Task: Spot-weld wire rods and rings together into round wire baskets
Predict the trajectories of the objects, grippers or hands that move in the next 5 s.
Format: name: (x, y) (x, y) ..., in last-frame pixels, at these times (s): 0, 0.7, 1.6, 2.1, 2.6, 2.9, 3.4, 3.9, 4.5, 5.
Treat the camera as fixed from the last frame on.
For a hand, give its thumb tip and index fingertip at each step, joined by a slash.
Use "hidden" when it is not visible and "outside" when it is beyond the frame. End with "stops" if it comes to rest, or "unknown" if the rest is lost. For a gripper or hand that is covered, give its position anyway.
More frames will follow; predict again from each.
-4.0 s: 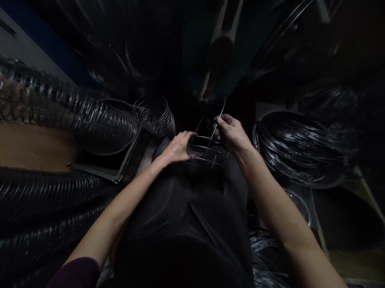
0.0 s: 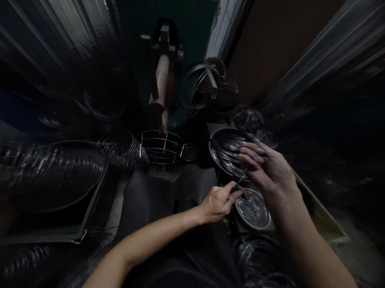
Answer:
round wire basket: (162, 149) (162, 149) (163, 147) (161, 146) (160, 146) (161, 150) (171, 213) (178, 211) (168, 206) (165, 205)
curved wire handle: hidden hidden hidden hidden hidden (172, 126) (161, 160) (152, 153) (167, 153) (169, 156)
curved wire handle: (244, 176) (201, 137) (167, 128) (162, 137) (164, 136) (173, 127) (162, 157) (159, 153) (172, 154) (171, 159)
left hand: (242, 188)/(246, 188) (157, 154)/(154, 138) (151, 152)/(147, 138) (150, 151)/(146, 136) (150, 150)/(145, 137) (150, 156)/(149, 139) (143, 194)/(137, 166) (157, 166)/(169, 161) (171, 157)/(181, 158) (163, 201)/(164, 179)
right hand: (255, 138)/(249, 148) (196, 154)/(194, 150) (163, 114)/(169, 117) (160, 114)/(167, 117) (160, 115)/(165, 118) (170, 108)/(174, 112) (184, 166)/(180, 163) (164, 148)/(159, 146) (173, 182)/(170, 184) (160, 182)/(164, 185)

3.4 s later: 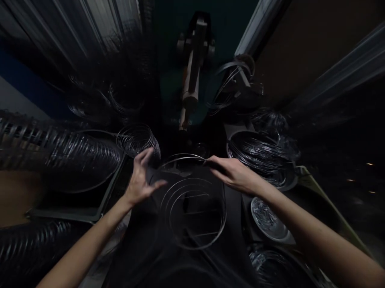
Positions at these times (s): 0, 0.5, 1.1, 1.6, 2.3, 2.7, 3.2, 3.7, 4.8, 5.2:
round wire basket: (192, 212) (199, 210) (188, 204) (185, 203) (187, 170) (186, 146) (186, 142) (185, 144) (179, 144) (183, 145)
curved wire handle: (185, 158) (175, 149) (190, 151) (193, 155) (194, 132) (193, 120) (194, 123) (195, 126) (192, 125) (191, 124)
curved wire handle: (186, 154) (182, 150) (196, 152) (194, 157) (197, 134) (197, 122) hidden hidden hidden hidden
left hand: (167, 189)/(163, 161) (187, 163)/(194, 159) (196, 155)/(203, 157) (183, 198)/(183, 176) (176, 169)/(178, 155) (179, 149)/(177, 138) (177, 141)/(176, 130) (174, 141)/(174, 130) (168, 140)/(166, 129) (169, 151)/(170, 135)
right hand: (209, 166)/(204, 163) (184, 146)/(179, 143) (194, 181)/(189, 182) (183, 179)/(184, 183) (186, 143)/(191, 146) (186, 122)/(190, 125) (184, 117)/(188, 119) (190, 113)/(195, 117) (182, 116)/(188, 116) (187, 110)/(193, 112)

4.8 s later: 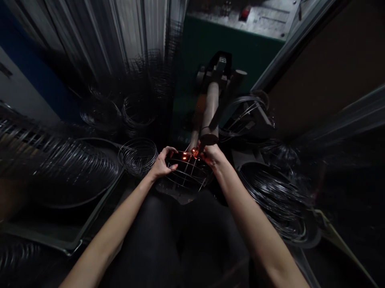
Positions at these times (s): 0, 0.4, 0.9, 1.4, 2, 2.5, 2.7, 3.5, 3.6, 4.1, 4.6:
round wire basket: (188, 170) (192, 172) (184, 197) (210, 287) outside outside outside (185, 287) outside outside (194, 258)
curved wire handle: (205, 152) (204, 152) (198, 171) (218, 191) (197, 193) (201, 189) (200, 192) (195, 186) (194, 185) (195, 165) (197, 156)
curved wire handle: hidden hidden (202, 172) (219, 192) (199, 194) (202, 190) (201, 193) (196, 187) (195, 186) (195, 166) (197, 157)
left hand: (175, 164)/(175, 152) (175, 177)/(179, 158) (196, 179)/(196, 188) (194, 191)/(183, 200) (184, 193)/(180, 199) (185, 188)/(180, 192) (186, 189)/(180, 194) (185, 189)/(188, 184) (186, 189)/(189, 184) (188, 169)/(186, 168) (185, 159)/(188, 157)
right hand: (195, 141)/(202, 142) (202, 137)/(208, 139) (182, 209)/(176, 206) (244, 216)/(234, 207) (214, 206)/(206, 204) (218, 213)/(211, 213) (220, 225)/(217, 222) (207, 198)/(202, 187) (205, 196)/(198, 184) (210, 174)/(200, 164) (210, 165)/(202, 157)

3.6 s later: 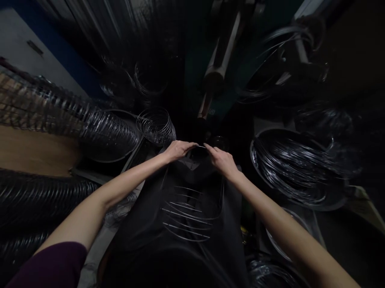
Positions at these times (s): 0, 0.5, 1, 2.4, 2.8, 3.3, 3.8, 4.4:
round wire basket: (187, 214) (191, 210) (195, 195) (192, 185) (175, 185) (188, 157) (183, 147) (173, 137)
curved wire handle: (201, 146) (201, 124) (204, 115) (218, 119) (214, 119) (223, 136) (212, 130) (199, 122)
curved wire handle: (202, 146) (202, 125) (204, 116) (219, 120) (215, 120) (222, 141) (212, 139) (200, 130)
left hand: (192, 148)/(197, 144) (193, 126)/(192, 128) (192, 117)/(195, 117) (149, 143)/(154, 144) (143, 168)/(155, 170) (163, 141)/(164, 152) (170, 134)/(167, 145) (158, 127)/(159, 140)
right hand: (211, 155)/(205, 145) (216, 133)/(207, 124) (217, 123)/(210, 117) (226, 135)/(222, 142) (228, 157)/(223, 153) (277, 228)/(280, 225) (287, 226)/(289, 226) (206, 126)/(208, 131)

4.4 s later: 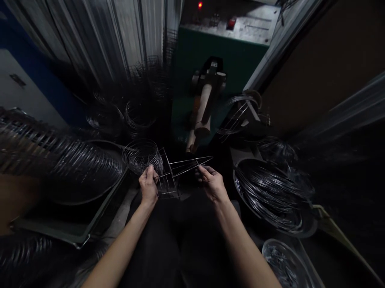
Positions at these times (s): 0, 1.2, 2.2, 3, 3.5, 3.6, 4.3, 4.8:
round wire basket: (167, 174) (165, 172) (167, 180) (175, 199) (173, 184) (172, 183) (168, 180) (170, 192)
curved wire handle: (191, 160) (185, 154) hidden (196, 178) (195, 168) (194, 166) (195, 170) (198, 178)
curved wire handle: (192, 167) (186, 161) hidden (197, 183) (197, 175) (195, 173) (196, 178) (199, 195)
short wire rod: (198, 164) (194, 156) hidden hidden hidden hidden hidden hidden
left hand: (153, 166)/(152, 178) (153, 157)/(151, 167) (167, 200)/(162, 208) (163, 183)/(165, 187) (158, 174)/(161, 181) (157, 172)/(159, 180) (153, 175)/(156, 182) (156, 186)/(156, 194)
right hand: (199, 166)/(200, 168) (195, 157)/(197, 160) (177, 161)/(178, 166) (267, 251)/(268, 248) (285, 262)/(289, 268) (275, 244)/(277, 247) (239, 192)/(237, 189) (258, 232)/(253, 222)

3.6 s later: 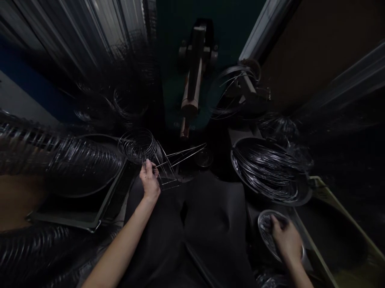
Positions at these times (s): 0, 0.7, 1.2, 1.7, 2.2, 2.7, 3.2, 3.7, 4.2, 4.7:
round wire basket: (165, 168) (162, 165) (165, 177) (159, 180) (160, 181) (159, 169) (163, 162) (159, 159) (157, 163) (157, 158)
curved wire handle: (186, 150) (187, 153) (192, 160) (184, 165) (184, 165) (183, 154) (185, 148) (182, 143) stops
curved wire handle: (188, 156) (190, 161) (193, 177) (187, 184) (185, 184) (185, 161) (186, 154) (183, 150) stops
left hand: (149, 159)/(153, 166) (145, 162)/(150, 169) (149, 172)/(152, 180) (149, 178)/(152, 185) (147, 177)/(151, 184) (139, 165)/(145, 173) (142, 160)/(146, 166) (140, 155)/(146, 163) stops
right hand: (269, 213)/(271, 215) (232, 170)/(230, 167) (252, 204)/(248, 196) (207, 173)/(205, 176) (206, 171)/(203, 174) (268, 212)/(270, 211) (272, 233)/(273, 232) (249, 194)/(249, 195) (282, 231)/(286, 235) (227, 199)/(230, 200)

